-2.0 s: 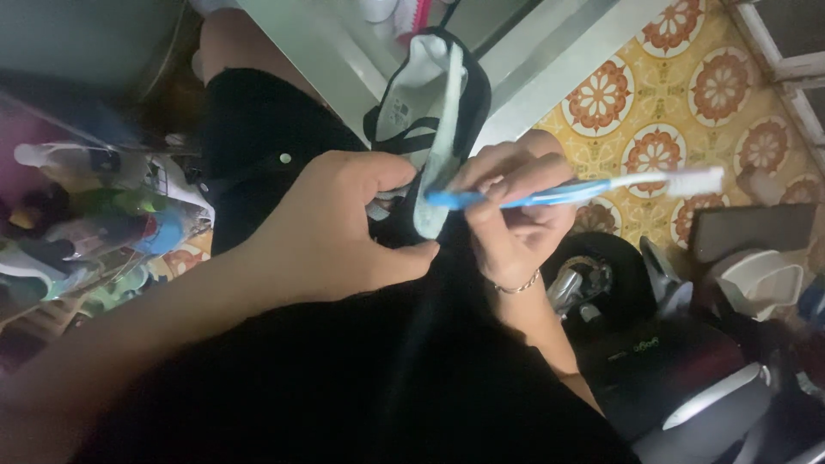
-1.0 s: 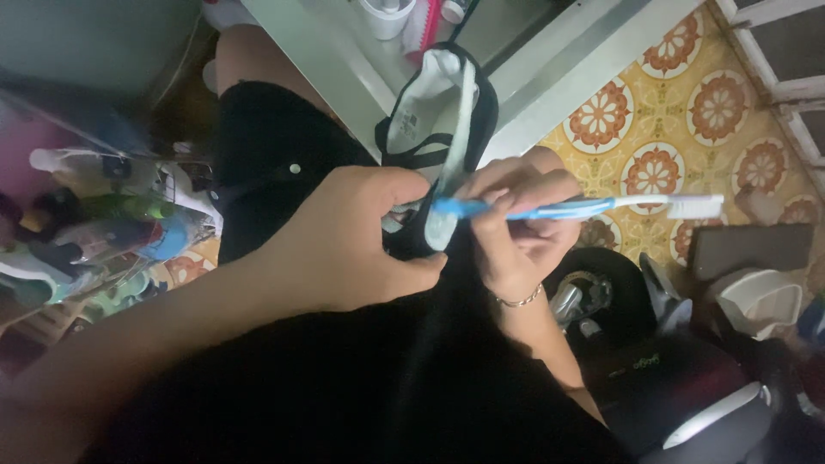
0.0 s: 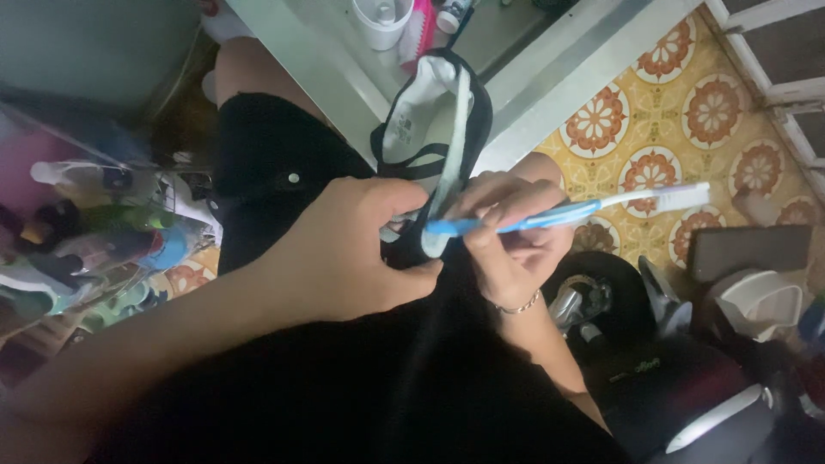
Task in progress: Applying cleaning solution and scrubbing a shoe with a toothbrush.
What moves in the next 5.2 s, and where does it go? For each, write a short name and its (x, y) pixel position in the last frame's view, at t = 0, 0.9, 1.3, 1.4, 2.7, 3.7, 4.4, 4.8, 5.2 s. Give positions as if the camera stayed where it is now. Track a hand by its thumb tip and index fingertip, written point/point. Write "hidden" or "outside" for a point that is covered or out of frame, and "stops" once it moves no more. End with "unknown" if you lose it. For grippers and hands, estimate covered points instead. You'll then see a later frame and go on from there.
black sneaker with white swoosh: (431, 155) (428, 156) (427, 157) (426, 156) (423, 168) (425, 190) stops
blue and white toothbrush: (570, 211) (569, 206) (571, 199) (569, 202) (567, 195) (532, 201) (532, 192) stops
left hand: (436, 267)/(414, 234) (434, 266)/(419, 235) (430, 271)/(425, 235) (431, 272)/(431, 229) (423, 289)/(431, 240) (424, 272)/(425, 214) (421, 280)/(422, 220) stops
right hand: (471, 230)/(500, 217) (477, 213)/(506, 205) (477, 214)/(505, 209) (477, 210)/(503, 212) (476, 194)/(502, 199) (491, 202)/(502, 198) (471, 198)/(488, 193) (472, 193)/(490, 190) (475, 189)/(493, 185)

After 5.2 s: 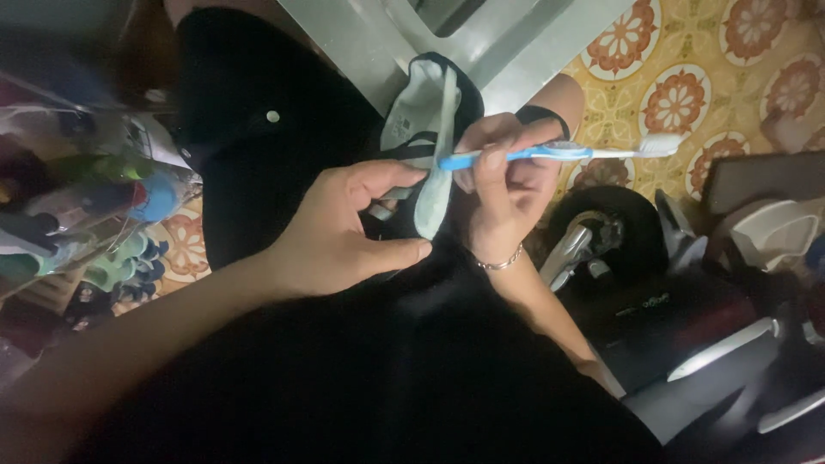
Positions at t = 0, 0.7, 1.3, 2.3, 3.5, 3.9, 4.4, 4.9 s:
black sneaker with white swoosh: (424, 151) (423, 158) (366, 49) (331, 25) (408, 130) (437, 120) (454, 137) (457, 137)
blue and white toothbrush: (559, 152) (552, 159) (633, 2) outside (564, 147) (572, 153) (624, 149) (621, 152)
left hand: (423, 254)/(422, 179) (421, 260)/(424, 191) (392, 168)/(388, 97) (361, 129)/(346, 67) (395, 208)/(399, 164) (393, 233)/(399, 184) (387, 259)/(391, 207) (389, 256)/(392, 203)
right hand: (489, 151)/(510, 146) (483, 162)/(505, 153) outside outside (539, 129)/(539, 127) (544, 129)/(538, 132) (610, 119)/(599, 121) (607, 121)/(600, 122)

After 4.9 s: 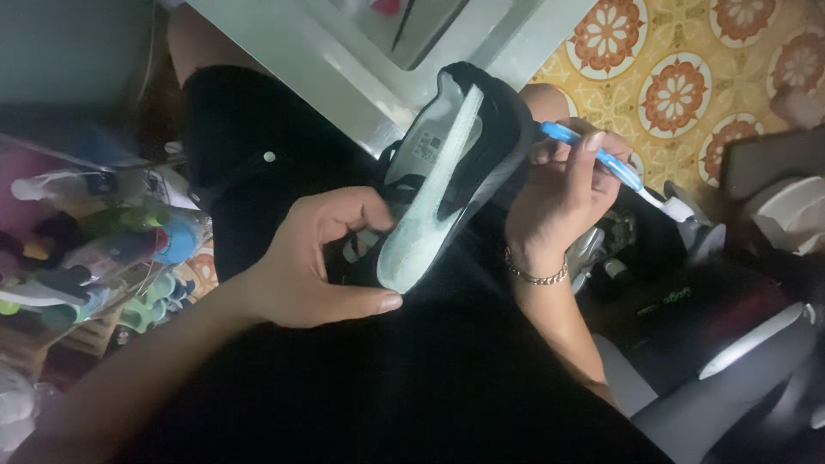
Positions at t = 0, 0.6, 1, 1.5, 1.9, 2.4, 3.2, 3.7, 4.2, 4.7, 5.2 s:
black sneaker with white swoosh: (445, 180) (434, 173) (382, 150) (391, 153) stops
blue and white toothbrush: (616, 168) (597, 188) (516, 218) (511, 193) (511, 198) (513, 192) (509, 183) stops
left hand: (390, 303)/(389, 249) (382, 291)/(383, 242) (404, 239)/(395, 193) (409, 245)/(394, 194) (409, 248)/(394, 193) (410, 248)/(409, 187) (410, 254)/(408, 188) stops
right hand: (598, 138)/(592, 138) (566, 160)/(558, 167) (463, 206)/(477, 201) (448, 182)/(470, 176) (439, 191)/(460, 189) (449, 188)/(469, 185) (454, 181)/(473, 173) (448, 183)/(468, 179) stops

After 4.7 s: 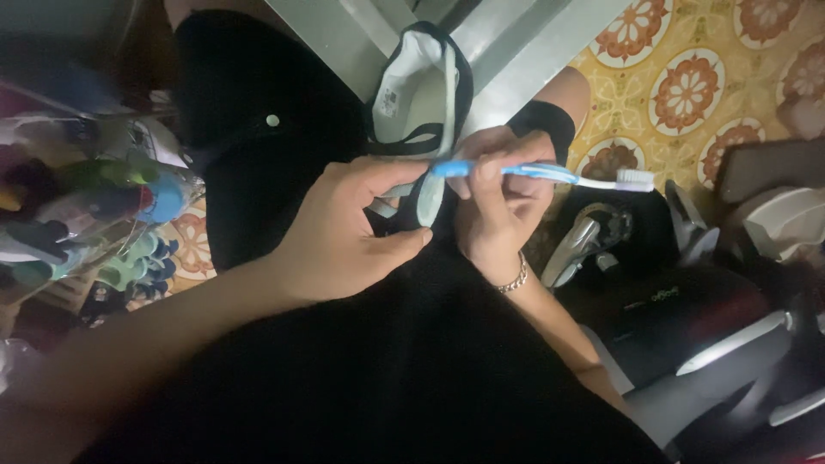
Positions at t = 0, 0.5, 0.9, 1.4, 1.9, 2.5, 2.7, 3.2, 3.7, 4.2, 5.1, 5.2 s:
black sneaker with white swoosh: (415, 131) (416, 134) (418, 132) (421, 133) (425, 135) (424, 140) (432, 143) stops
left hand: (426, 237)/(434, 166) (426, 239)/(432, 172) (425, 237)/(427, 174) (428, 240)/(433, 174) (429, 243)/(441, 172) stops
right hand: (481, 168)/(498, 168) (476, 171)/(496, 164) (485, 163)/(501, 162) (489, 164)/(514, 158) (498, 170)/(517, 167) (480, 177)/(499, 172) (475, 181)/(494, 178) (477, 174)/(499, 171) (482, 169)/(502, 169) (483, 168)/(504, 164) (471, 174)/(497, 166) (484, 169)/(505, 166)

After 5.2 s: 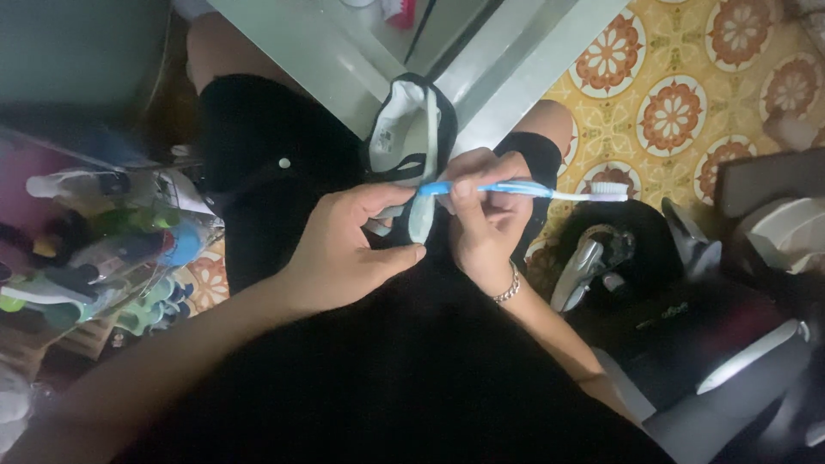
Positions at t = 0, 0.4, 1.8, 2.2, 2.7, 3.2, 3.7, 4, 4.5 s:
left hand: (420, 251)/(424, 197) (422, 255)/(421, 216) (421, 252)/(419, 211) (419, 248)/(420, 201) (416, 249)/(412, 199) (418, 252)/(420, 213) (417, 249)/(411, 194) (418, 254)/(417, 205) (417, 253)/(410, 200)
right hand: (460, 186)/(480, 181) (449, 197)/(471, 189) (435, 208)/(458, 197) (447, 197)/(472, 190) (447, 196)/(473, 189) (458, 185)/(482, 176) (458, 177)/(480, 174) stops

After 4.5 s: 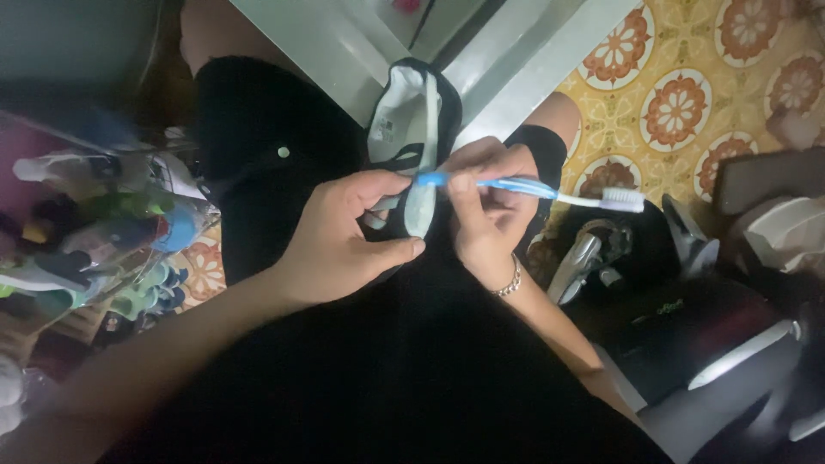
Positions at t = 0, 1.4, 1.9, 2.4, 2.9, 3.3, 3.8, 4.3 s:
black sneaker with white swoosh: (411, 151) (305, 42) (326, 61) (363, 98) (386, 117) (387, 120) stops
blue and white toothbrush: (530, 187) outside outside (558, 134) (507, 175) stops
left hand: (419, 249)/(413, 194) (346, 144)/(329, 83) (350, 161)/(346, 101) (380, 218)/(377, 130) (397, 223)/(403, 151) (398, 224)/(403, 160) (398, 231)/(401, 158) (396, 233)/(400, 162)
right hand: (458, 175)/(482, 171) outside outside (522, 105)/(528, 107) (466, 163)/(471, 157) (435, 179)/(457, 170) (422, 192)/(449, 182) (420, 196)/(448, 183)

